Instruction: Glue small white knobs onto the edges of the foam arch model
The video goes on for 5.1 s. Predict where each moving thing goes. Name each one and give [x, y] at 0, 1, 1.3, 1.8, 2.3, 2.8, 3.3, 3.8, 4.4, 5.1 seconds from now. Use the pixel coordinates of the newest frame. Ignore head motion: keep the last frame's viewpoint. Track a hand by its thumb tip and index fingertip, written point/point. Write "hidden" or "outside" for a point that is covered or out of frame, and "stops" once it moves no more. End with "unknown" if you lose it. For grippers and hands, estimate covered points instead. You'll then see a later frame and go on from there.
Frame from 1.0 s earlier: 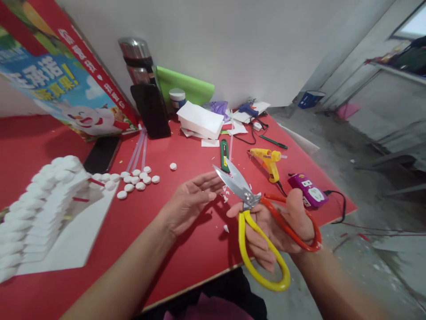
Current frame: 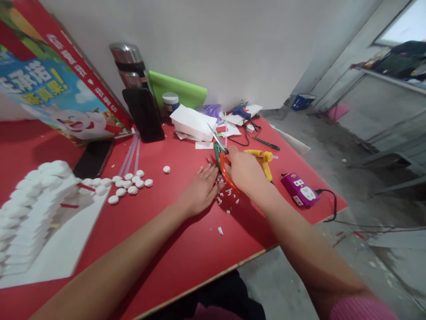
red and yellow scissors: [223, 156] [231, 141] [229, 141] [232, 139] [231, 138] [233, 140] [234, 135] [233, 134] [233, 146] [234, 181]
green utility knife: [218, 154] [225, 139] [223, 139] [225, 136] [224, 136] [228, 140] [228, 133] [227, 132] [227, 143] [227, 176]
white foam scraps: [226, 193] [227, 189] [231, 194] [238, 204] [238, 204] [238, 204] hidden hidden hidden hidden
left hand: [222, 184]/[222, 171] [223, 181]/[225, 171] [250, 197]/[256, 191] [248, 183]/[243, 171] [252, 187]/[247, 174] [225, 259]/[207, 195] [272, 214]/[263, 190] outside outside/[347, 303] [173, 239]/[190, 228]
right hand: [225, 162]/[228, 160] [224, 149]/[230, 140] [223, 149]/[228, 142] [226, 149]/[231, 139] [227, 148]/[230, 139] [229, 153]/[233, 143] [233, 147]/[234, 137] [235, 148]/[235, 137] [234, 162]/[235, 149] [236, 187]/[239, 181]

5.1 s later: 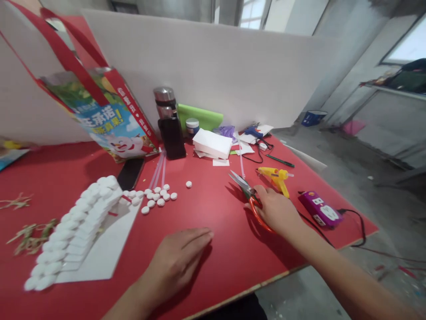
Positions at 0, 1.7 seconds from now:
red and yellow scissors: [252, 196] [228, 195]
translucent glue stick: [241, 162] [243, 141]
left hand: [201, 246]/[216, 237] [151, 149]/[154, 143]
right hand: [254, 202]/[257, 196] [245, 149]/[247, 150]

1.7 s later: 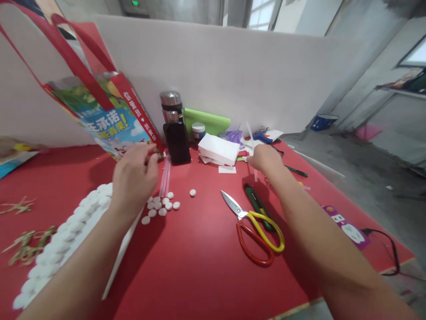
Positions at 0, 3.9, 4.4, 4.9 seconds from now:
bunch of small white knobs: [160, 206] [169, 214] hidden hidden
small white knob: [193, 192] [193, 192] [178, 203] hidden
right hand: [254, 156]/[256, 157] [150, 247]/[151, 222] [134, 244]/[143, 216] [180, 210]/[179, 208]

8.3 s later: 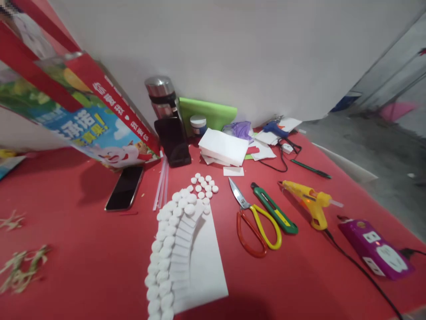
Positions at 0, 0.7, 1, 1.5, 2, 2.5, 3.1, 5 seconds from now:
yellow hot glue gun: [311, 200] [311, 200] [311, 200] [311, 200] [310, 198] [324, 192] [276, 176] [253, 190]
white foam arch model: [182, 246] [182, 246] [182, 246] [183, 250] [183, 247] [174, 247] [175, 248] [162, 244]

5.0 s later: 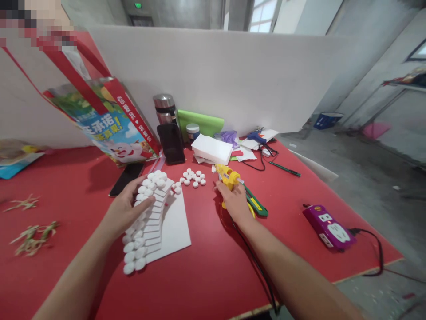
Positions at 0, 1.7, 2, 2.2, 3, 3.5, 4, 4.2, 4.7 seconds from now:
yellow hot glue gun: [228, 177] [238, 171] stops
bunch of small white knobs: [194, 178] [194, 178] [194, 178] [194, 178] [195, 174] [205, 190] [216, 203] [216, 200] [207, 200]
left hand: [156, 195]/[148, 176] [159, 191]/[152, 170] [163, 188]/[149, 164] [191, 185]/[188, 165] [214, 174]/[203, 167] [222, 195]/[214, 181] [218, 184]/[206, 175] [215, 192]/[212, 183] [199, 207]/[204, 203]
right hand: [217, 181]/[220, 187] [227, 176]/[228, 182] unknown

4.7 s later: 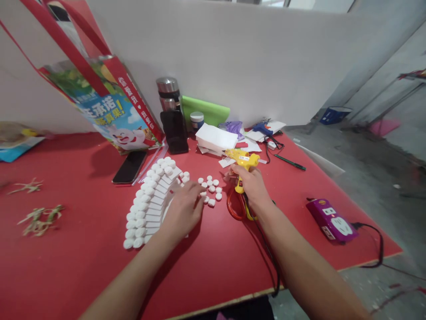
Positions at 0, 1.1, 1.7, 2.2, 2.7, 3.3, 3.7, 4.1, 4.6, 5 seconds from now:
yellow hot glue gun: [244, 161] [243, 160] [242, 161] [244, 160] [244, 160] [239, 162] [232, 182] [230, 187] stops
right hand: [231, 165]/[231, 170] [230, 164]/[231, 168] [229, 166]/[230, 169] [231, 164]/[233, 168] [230, 165]/[232, 169] [224, 169]/[225, 176] [224, 190]/[225, 205] [223, 196]/[230, 214] [220, 195]/[231, 215] [219, 196]/[231, 216]

